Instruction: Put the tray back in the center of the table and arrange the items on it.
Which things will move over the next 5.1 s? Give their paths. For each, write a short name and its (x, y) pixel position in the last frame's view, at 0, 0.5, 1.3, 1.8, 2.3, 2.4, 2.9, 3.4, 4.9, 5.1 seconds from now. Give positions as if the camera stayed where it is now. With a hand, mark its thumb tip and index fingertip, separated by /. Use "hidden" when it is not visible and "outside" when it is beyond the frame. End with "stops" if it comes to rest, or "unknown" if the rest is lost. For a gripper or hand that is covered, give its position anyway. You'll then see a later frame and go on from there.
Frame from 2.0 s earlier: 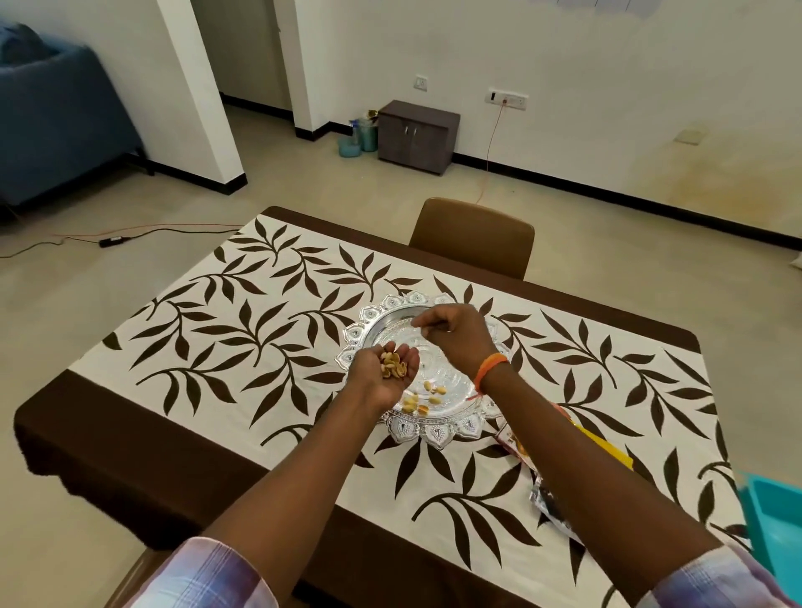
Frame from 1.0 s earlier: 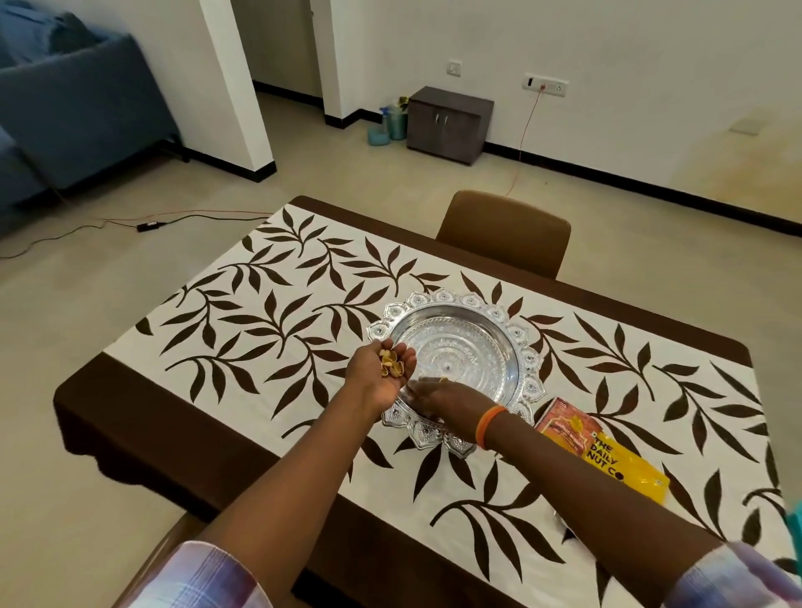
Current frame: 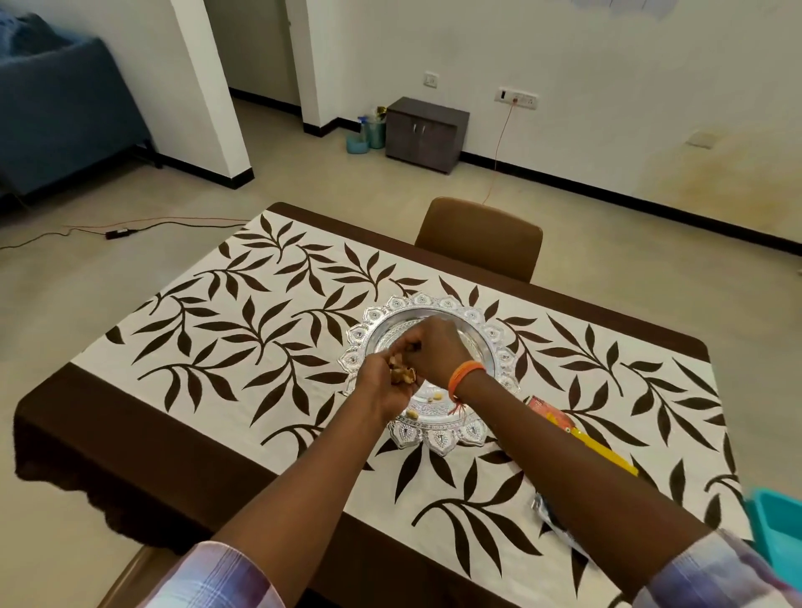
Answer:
handful of nuts and raisins: (401, 371) (376, 358) (361, 366) (373, 367) (376, 369) (377, 369) (381, 371) (379, 375) (381, 374) (390, 372)
left hand: (402, 355)/(415, 351) (373, 345)/(382, 341) (356, 353)/(366, 351) (368, 354)/(377, 352) (366, 353)/(379, 354) (366, 353)/(380, 354) (373, 355)/(386, 356) (371, 358)/(383, 358) (372, 356)/(385, 357) (383, 354)/(397, 355)
right hand: (404, 350)/(391, 349) (439, 359)/(434, 346) (403, 400)/(393, 393) (445, 394)/(431, 378) (422, 410)/(426, 397) (423, 406)/(425, 395) (442, 402)/(435, 404) (449, 404)/(427, 399) (422, 393)/(423, 391) (403, 355)/(403, 352)

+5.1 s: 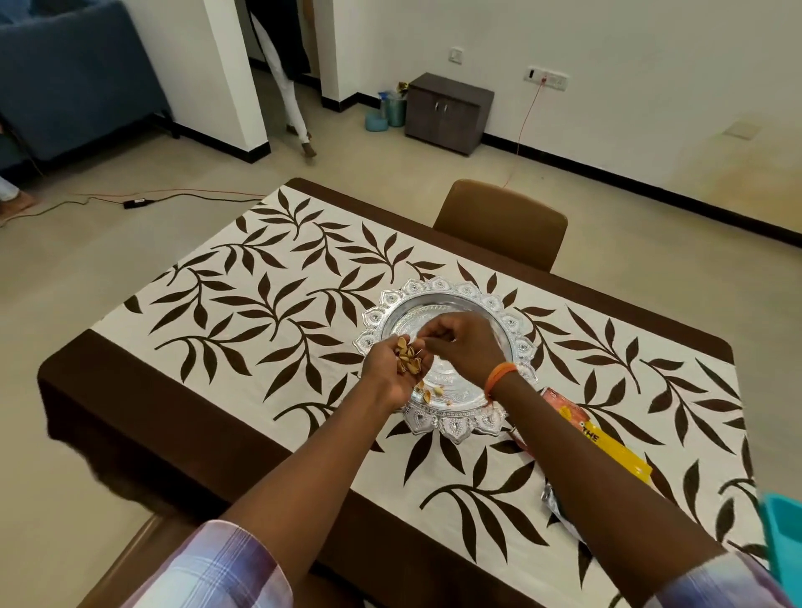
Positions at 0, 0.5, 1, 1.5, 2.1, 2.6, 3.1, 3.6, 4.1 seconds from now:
handful of nuts and raisins: (407, 357) (383, 342) (404, 353) (410, 360) (415, 358) (424, 360) (422, 347) (401, 347) (414, 356)
left hand: (401, 339)/(415, 340) (379, 326)/(389, 326) (399, 336)/(412, 338) (404, 341)/(418, 344) (408, 341)/(423, 343) (417, 342)/(432, 344) (417, 331)/(430, 331) (397, 330)/(409, 330) (408, 337)/(421, 338)
right hand: (422, 341)/(422, 338) (429, 385)/(415, 371) (459, 398)/(451, 388) (463, 390)/(452, 384) (461, 384)/(455, 369) (454, 341)/(452, 338) (460, 325)/(451, 313) (474, 396)/(468, 389) (463, 358)/(461, 361)

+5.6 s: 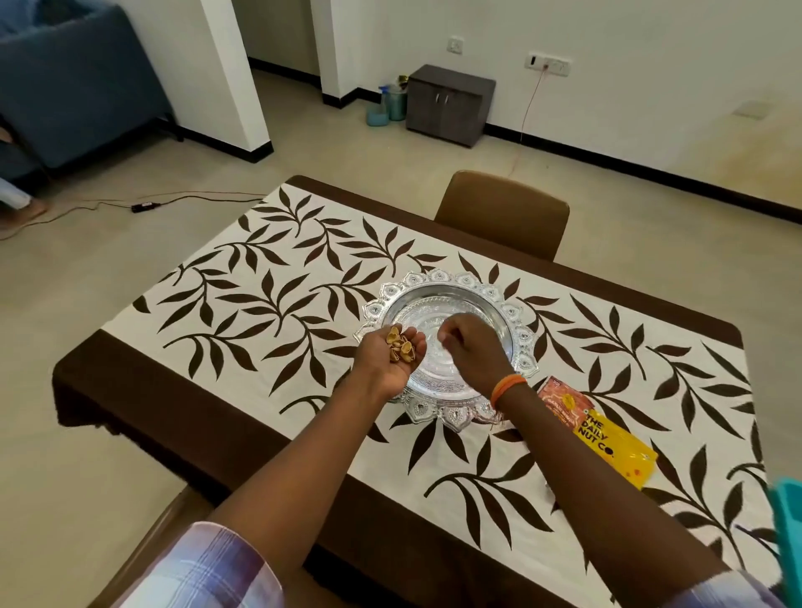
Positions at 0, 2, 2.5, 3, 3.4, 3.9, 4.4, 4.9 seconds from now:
handful of nuts and raisins: (400, 345) outside outside outside outside hidden hidden hidden
yellow and black almond packet: (609, 454) (609, 454) (609, 454) (609, 454) (609, 454) (609, 454) (607, 482) (671, 406)
left hand: (393, 328)/(406, 328) outside outside outside outside (609, 540)/(584, 518) (576, 491)/(571, 477) (630, 431)/(627, 408)
right hand: (444, 334)/(443, 341) outside unknown

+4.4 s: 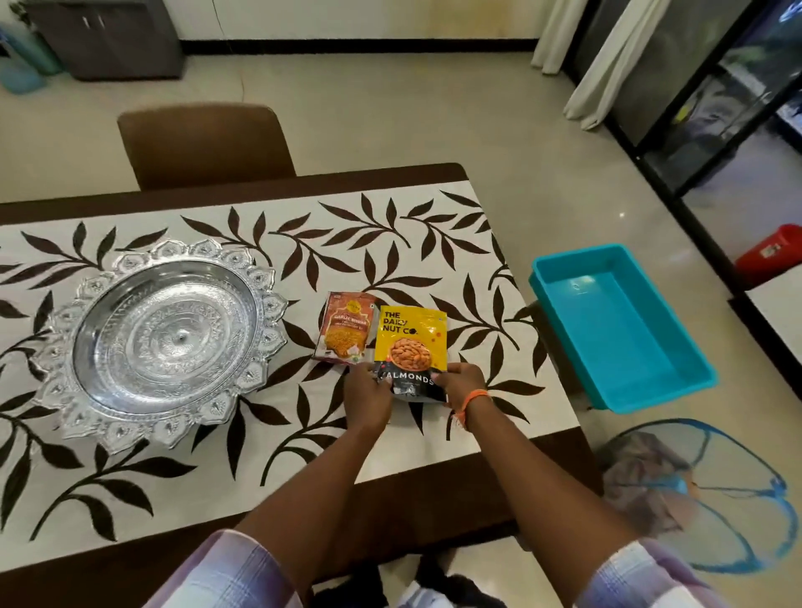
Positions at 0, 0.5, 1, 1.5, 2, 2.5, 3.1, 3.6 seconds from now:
yellow and black almond packet: (411, 352) (407, 267) (158, 286) (115, 300) stops
small orange snack packet: (346, 327) (346, 327) (346, 327) (346, 327) (346, 327) (350, 319) (336, 242) (227, 283)
left hand: (385, 381)/(379, 371) (373, 313)/(363, 294) (100, 352)/(87, 342) (68, 352)/(50, 347) (183, 289)/(182, 278) (342, 331)/(324, 321) (320, 269)/(305, 244) (203, 336)/(206, 308)
right hand: (431, 379)/(435, 377) (427, 314)/(428, 302) (210, 323)/(214, 327) (167, 310)/(168, 300) (273, 267)/(270, 264) (357, 322)/(361, 329) (340, 238)/(338, 234) (224, 276)/(239, 274)

